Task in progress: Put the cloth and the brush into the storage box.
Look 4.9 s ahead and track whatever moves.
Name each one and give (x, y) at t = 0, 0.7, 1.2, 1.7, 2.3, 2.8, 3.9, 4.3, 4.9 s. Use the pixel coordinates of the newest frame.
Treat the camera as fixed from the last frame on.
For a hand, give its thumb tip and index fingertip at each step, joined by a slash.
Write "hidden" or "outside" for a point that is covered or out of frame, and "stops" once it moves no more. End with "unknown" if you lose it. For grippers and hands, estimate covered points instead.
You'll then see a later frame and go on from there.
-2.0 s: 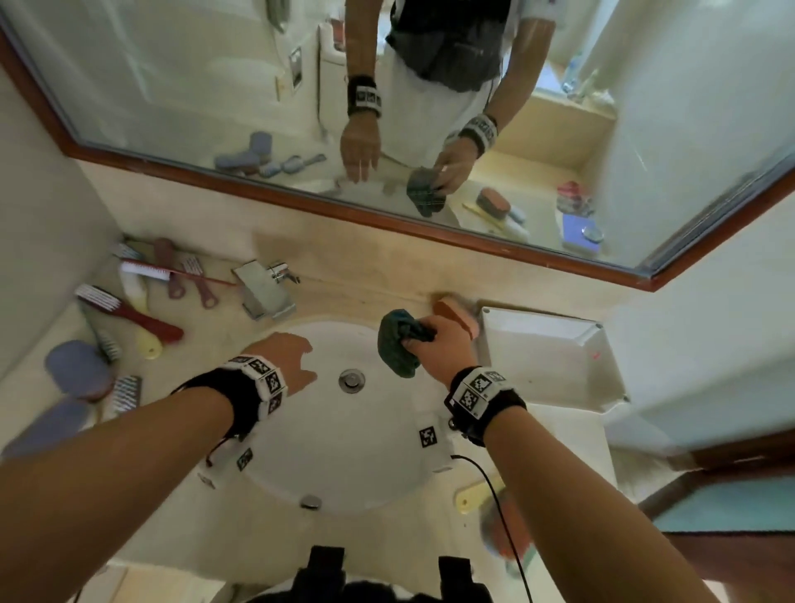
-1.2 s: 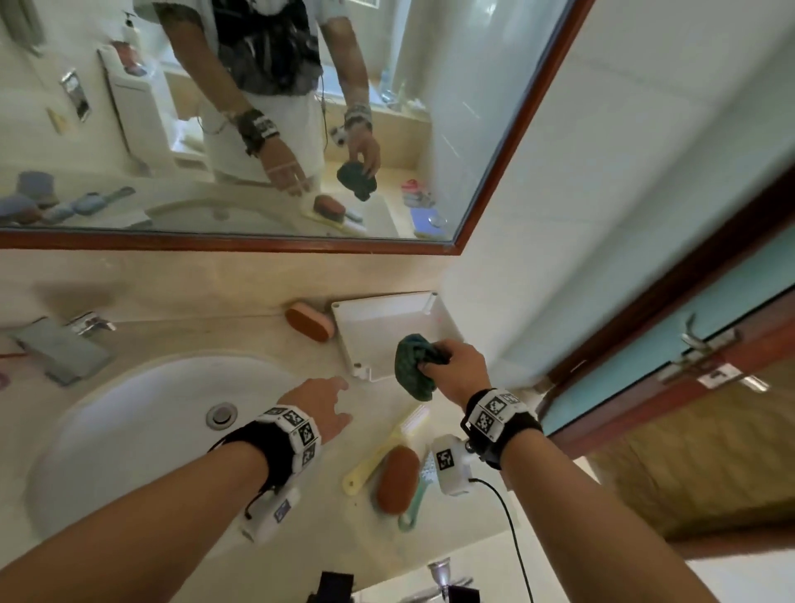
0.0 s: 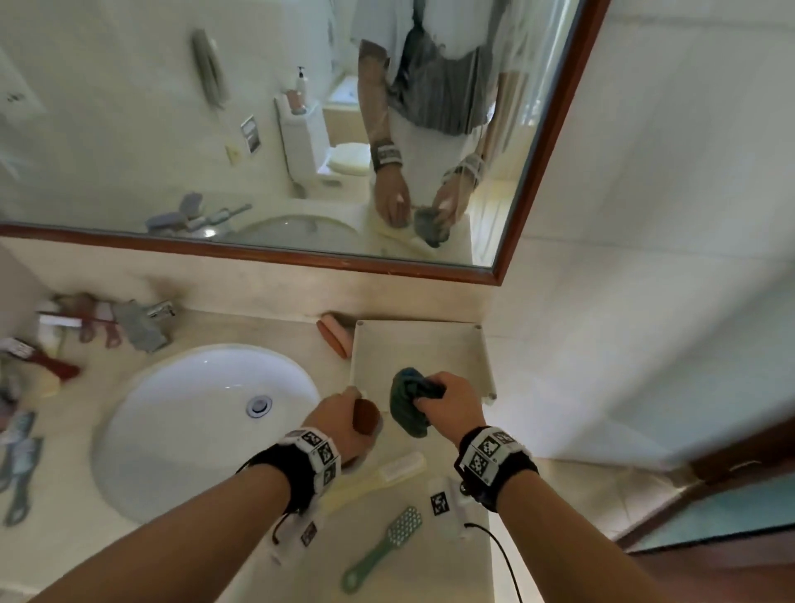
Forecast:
dark green cloth: (410, 400) (422, 335) (407, 349) (402, 352) (409, 354) stops
brown oval scrub brush: (363, 418) (375, 337) (385, 355) (381, 359) (373, 355) stops
yellow long-handled brush: (370, 482) (370, 482) (370, 482) (370, 482) (370, 482) (370, 482) (385, 475) (379, 479) (414, 350)
green handled brush: (381, 548) (381, 548) (381, 548) (381, 548) (381, 548) (381, 548) (385, 549) (407, 526) (481, 389)
left hand: (381, 422)/(361, 410) (390, 331)/(367, 319) (392, 342)/(382, 319) (382, 358)/(379, 337) (365, 329)/(366, 316) (345, 351)/(346, 338) (362, 491)/(360, 468) (352, 490)/(353, 483) (410, 370)/(415, 353)
right hand: (416, 402)/(420, 391) (427, 330)/(428, 325) (410, 348)/(419, 344) (399, 355)/(415, 344) (405, 325)/(413, 319) (392, 325)/(396, 329) (387, 528)/(422, 527) (390, 535)/(413, 525) (466, 378)/(497, 342)

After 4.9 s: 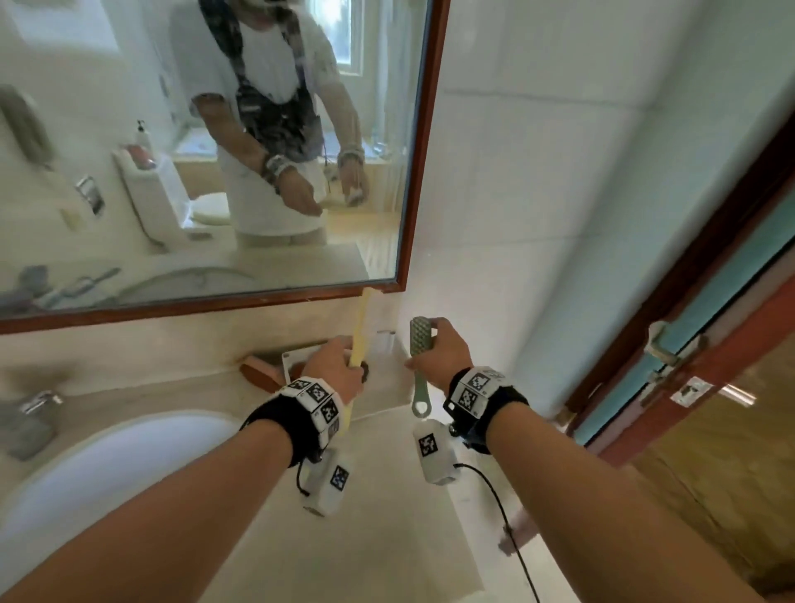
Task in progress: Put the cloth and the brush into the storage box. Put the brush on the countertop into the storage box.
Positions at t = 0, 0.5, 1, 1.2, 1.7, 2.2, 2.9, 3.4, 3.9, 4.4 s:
yellow long-handled brush: (358, 351) (383, 241) (380, 314) (380, 336) (381, 376) (384, 389) (395, 390) (392, 378) stops
green handled brush: (420, 364) (427, 258) (431, 299) (424, 316) (399, 360) (389, 350) (396, 360) (401, 368) stops
left hand: (360, 367)/(361, 352) (377, 260)/(375, 248) (382, 319)/(378, 310) (381, 339)/(380, 333) (381, 380)/(379, 373) (385, 388)/(378, 384) (395, 383)/(380, 381) (366, 344)/(365, 343) (323, 298)/(315, 293) (122, 304)/(107, 299)
right hand: (407, 360)/(421, 326) (419, 253)/(425, 242) (427, 296)/(427, 286) (415, 313)/(422, 305) (401, 352)/(400, 354) (392, 342)/(393, 340) (400, 357)/(396, 353) (395, 327)/(398, 328) (388, 286)/(390, 286) (238, 265)/(245, 266)

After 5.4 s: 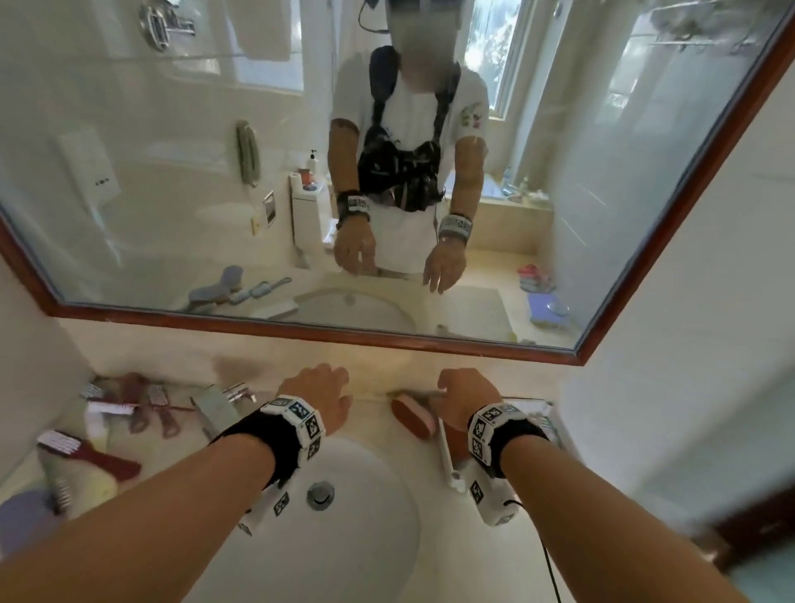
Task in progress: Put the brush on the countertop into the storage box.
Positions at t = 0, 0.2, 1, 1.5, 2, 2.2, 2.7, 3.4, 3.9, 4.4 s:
brown and pink oval scrub brush: (414, 415) (414, 415) (390, 413) (283, 291) (85, 353) (59, 403) (83, 489) (126, 339) (498, 255) (619, 308)
purple and yellow scrub brush: hidden hidden outside outside outside outside (2, 585) (38, 393) (343, 287) (508, 321)
left hand: (353, 391)/(347, 375) (356, 393)/(350, 380) (304, 431)/(300, 413) (185, 349)/(186, 324) outside outside outside (46, 404)/(53, 357) (362, 309)/(343, 270) (511, 338)/(492, 313)
right hand: (430, 394)/(442, 388) (406, 391)/(428, 397) (380, 398)/(399, 393) (274, 304)/(289, 295) (58, 360)/(97, 349) (41, 416)/(73, 389) (79, 474)/(74, 458) (105, 368)/(129, 306) (481, 288)/(513, 210) (610, 336)/(638, 278)

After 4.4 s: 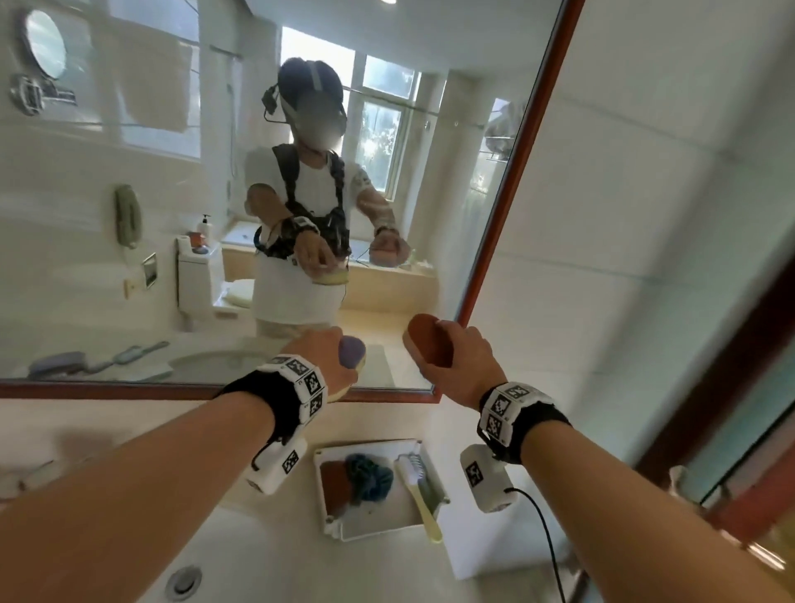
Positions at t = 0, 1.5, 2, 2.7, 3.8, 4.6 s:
brown and pink oval scrub brush: (429, 343) (376, 498) (364, 510) stops
purple and yellow scrub brush: (348, 357) (338, 470) (341, 484) (343, 475) stops
left hand: (353, 371)/(340, 353) (356, 472)/(330, 463) (349, 471)/(341, 450) (340, 458)/(334, 446) (3, 420)/outside outside
right hand: (420, 363)/(439, 322) (388, 511)/(371, 480) (379, 524)/(358, 494) (377, 476)/(373, 457) (146, 371)/(153, 366) outside

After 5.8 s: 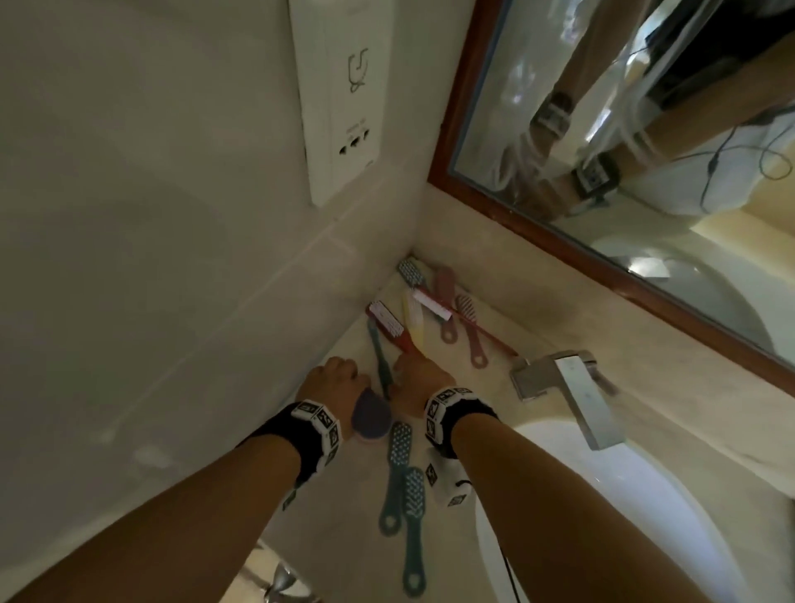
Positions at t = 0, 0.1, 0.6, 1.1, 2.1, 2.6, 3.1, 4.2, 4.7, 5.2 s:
purple and pink scrub brush: (369, 414) (359, 409) (347, 400) (388, 351) outside hidden outside outside outside outside
teal handled brush: (380, 358) (382, 356) (387, 371) (476, 365) hidden hidden hidden outside outside outside
left hand: (362, 420)/(362, 388) (346, 419)/(343, 391) (343, 414)/(333, 395) (421, 376)/(380, 333) unknown
right hand: (391, 389)/(399, 376) (387, 392)/(398, 381) (409, 375)/(416, 367) (467, 341)/(482, 334) unknown

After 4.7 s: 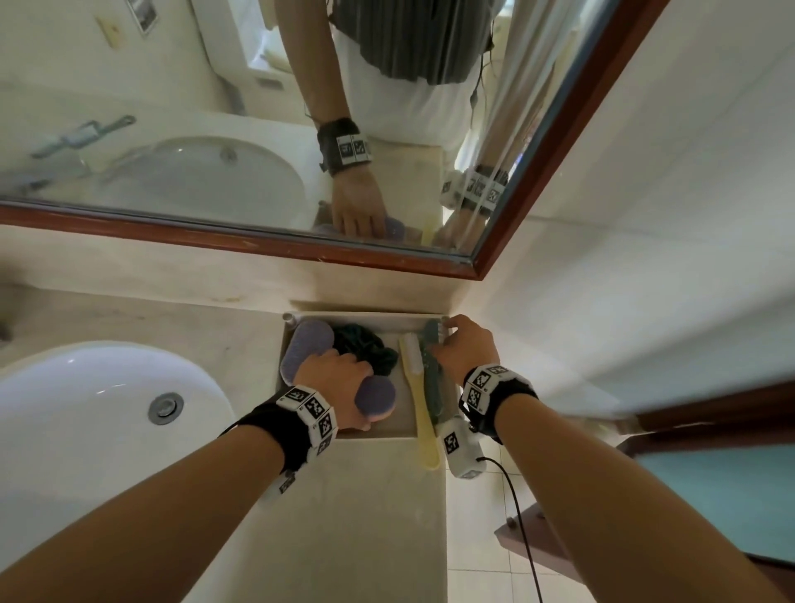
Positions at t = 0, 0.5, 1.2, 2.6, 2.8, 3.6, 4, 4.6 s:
purple and pink scrub brush: (371, 397) (367, 399) (360, 409) (331, 472) (331, 472) hidden hidden hidden
teal handled brush: (434, 364) (429, 372) (434, 375) (432, 480) (432, 480) hidden hidden hidden
left hand: (375, 422)/(370, 374) (366, 427)/(363, 377) (351, 437)/(354, 383) outside unknown
right hand: (432, 340)/(445, 323) (432, 344)/(442, 351) (450, 359)/(449, 365) (241, 382)/(279, 331) unknown

